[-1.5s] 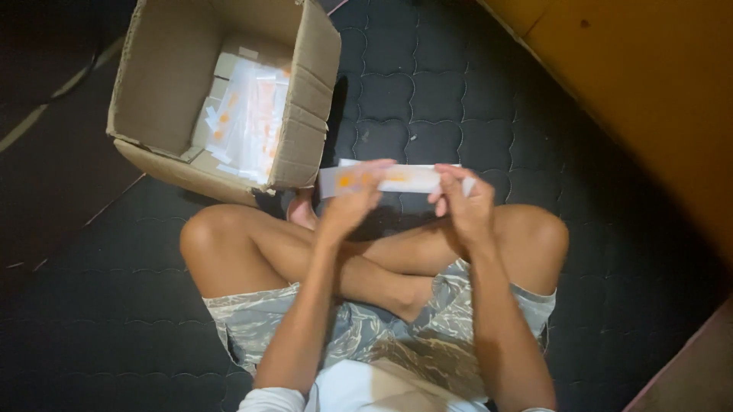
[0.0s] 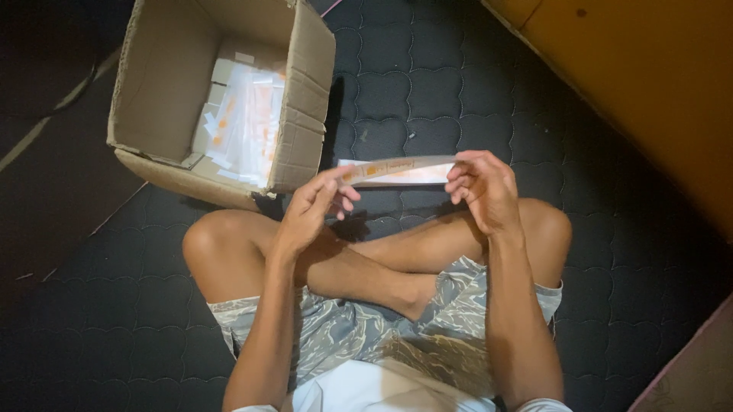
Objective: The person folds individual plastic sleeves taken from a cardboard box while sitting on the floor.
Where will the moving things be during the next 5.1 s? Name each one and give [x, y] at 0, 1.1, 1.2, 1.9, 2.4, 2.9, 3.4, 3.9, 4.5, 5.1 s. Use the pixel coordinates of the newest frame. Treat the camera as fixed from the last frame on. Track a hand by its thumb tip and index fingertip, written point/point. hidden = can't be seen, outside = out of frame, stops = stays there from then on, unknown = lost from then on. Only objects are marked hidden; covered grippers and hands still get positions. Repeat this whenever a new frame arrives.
translucent plastic sleeve with orange print: [401, 167] [414, 181] [415, 178] [427, 172] [401, 188] [381, 190] [372, 167] [370, 178] [400, 170] [405, 164]
left hand: [331, 180]/[351, 167] [371, 194]/[379, 189] [361, 187]/[368, 182] [364, 174]/[372, 178] [369, 199]/[369, 185] [375, 192]/[379, 192] [372, 173]/[367, 174] [329, 177]/[332, 186] [323, 164]/[336, 159] [348, 156]/[346, 158]
right hand: [475, 158]/[461, 154] [476, 157]/[476, 148] [475, 162]/[474, 153] [395, 167]/[385, 152] [437, 153]/[436, 154] [447, 169]/[412, 161] [380, 198]/[383, 169] [434, 170]/[433, 161] [476, 162]/[459, 155] [462, 162]/[467, 155]

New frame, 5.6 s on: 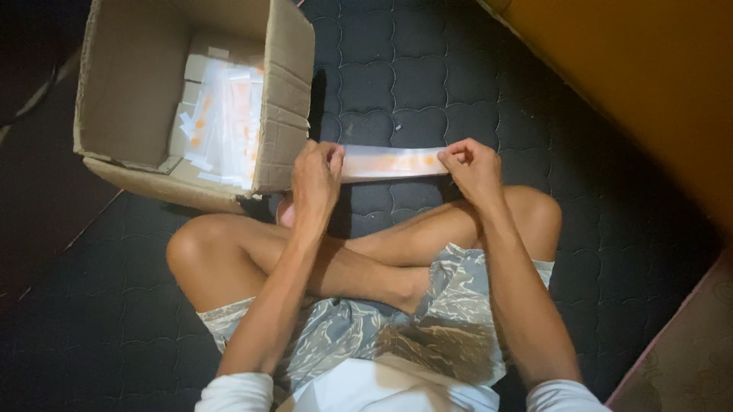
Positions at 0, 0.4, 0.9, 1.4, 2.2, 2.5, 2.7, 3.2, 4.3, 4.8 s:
translucent plastic sleeve with orange print: [393, 161] [412, 193] [412, 157] [400, 166] [394, 171] [396, 169] [397, 170] [392, 168] stops
translucent plastic sleeve with orange print: hidden hidden hidden hidden hidden hidden hidden hidden [249, 89] [340, 126]
left hand: [338, 151]/[340, 153] [417, 157]/[433, 132] [389, 179]/[397, 144] [383, 182]/[391, 154] [387, 192]/[375, 159] [373, 188]/[375, 158] [377, 187]/[377, 153] [378, 167]/[373, 133] [261, 145]/[263, 145] [304, 161]/[314, 139]
right hand: [443, 160]/[446, 154] [407, 169]/[405, 171] [450, 151]/[460, 134] [420, 184]/[419, 149] [414, 185]/[418, 157] [412, 186]/[420, 150] [411, 187]/[417, 153] [415, 186]/[410, 144] [281, 152]/[309, 107] [340, 175]/[341, 126]

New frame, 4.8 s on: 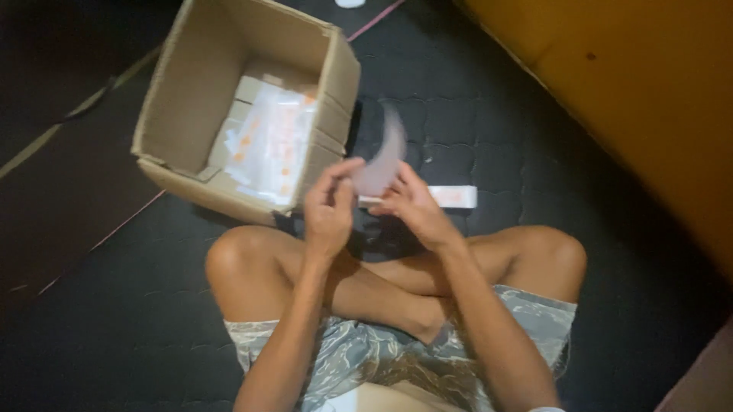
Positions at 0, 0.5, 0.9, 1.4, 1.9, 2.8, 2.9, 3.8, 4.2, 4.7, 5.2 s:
translucent plastic sleeve with orange print: [387, 154] [434, 197] [412, 186] [410, 198] [420, 199] [446, 186] [454, 193] [413, 222] [439, 202] [454, 204] [418, 200]
left hand: [350, 185]/[362, 165] [388, 204]/[394, 197] [361, 192]/[372, 189] [348, 202]/[352, 168] [422, 206]/[423, 204] [387, 184]/[395, 181] [396, 190]/[403, 188] [451, 203]/[452, 192] [402, 213]/[406, 214] [392, 201]/[401, 197] [370, 195]/[373, 187]
right hand: [383, 201]/[384, 154] [472, 197]/[473, 194] [470, 198]/[462, 176] [469, 184]/[468, 174] [455, 182]/[453, 175] [440, 197]/[434, 201] [408, 199]/[404, 202] [464, 193]/[452, 195] [496, 183]/[486, 180] [428, 203]/[424, 186] [480, 186]/[476, 181]

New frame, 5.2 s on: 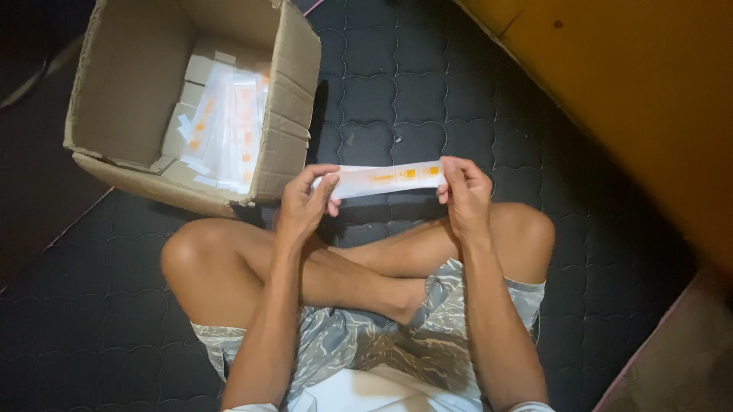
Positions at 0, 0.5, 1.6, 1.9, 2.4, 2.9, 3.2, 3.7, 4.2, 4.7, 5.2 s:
translucent plastic sleeve with orange print: [385, 180] [386, 171] [378, 202] [389, 202] [388, 192] [381, 195] [412, 184] [388, 187] [392, 194] [404, 182] [397, 177]
left hand: [334, 177]/[337, 168] [325, 171]/[324, 167] [375, 190]/[384, 197] [389, 202]/[393, 204] [352, 193]/[346, 195] [342, 198]/[333, 206] [362, 188]/[354, 193] [344, 186]/[342, 193] [367, 171]/[368, 151] [349, 186]/[355, 185] [338, 172]/[334, 175]
right hand: [447, 163]/[443, 157] [445, 164]/[452, 154] [393, 191]/[397, 162] [439, 160]/[427, 154] [443, 173]/[431, 168] [435, 178]/[426, 171] [369, 185]/[366, 176] [438, 166]/[432, 163] [435, 173]/[430, 170] [465, 163]/[456, 159] [462, 170]/[455, 162]

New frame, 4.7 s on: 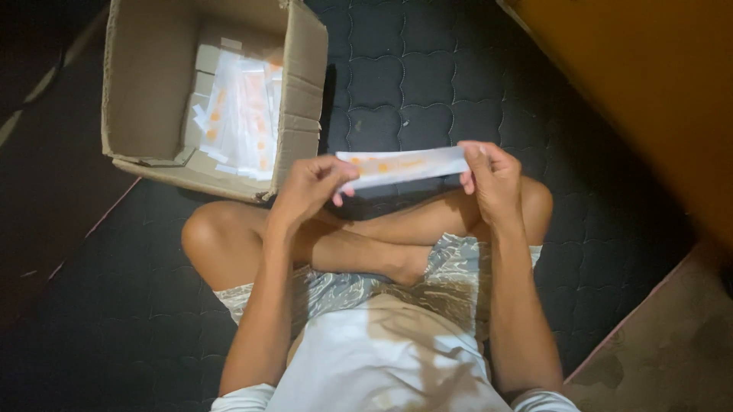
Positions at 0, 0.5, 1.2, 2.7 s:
translucent plastic sleeve with orange print: [407, 167] [400, 161] [402, 165] [363, 168]
left hand: [352, 174]/[358, 173] [341, 160]/[336, 162] [370, 182]/[365, 154] [267, 152]/[265, 151]
right hand: [469, 148]/[460, 143] [466, 154]/[458, 145] [435, 175]/[440, 144] [281, 160]/[308, 108]

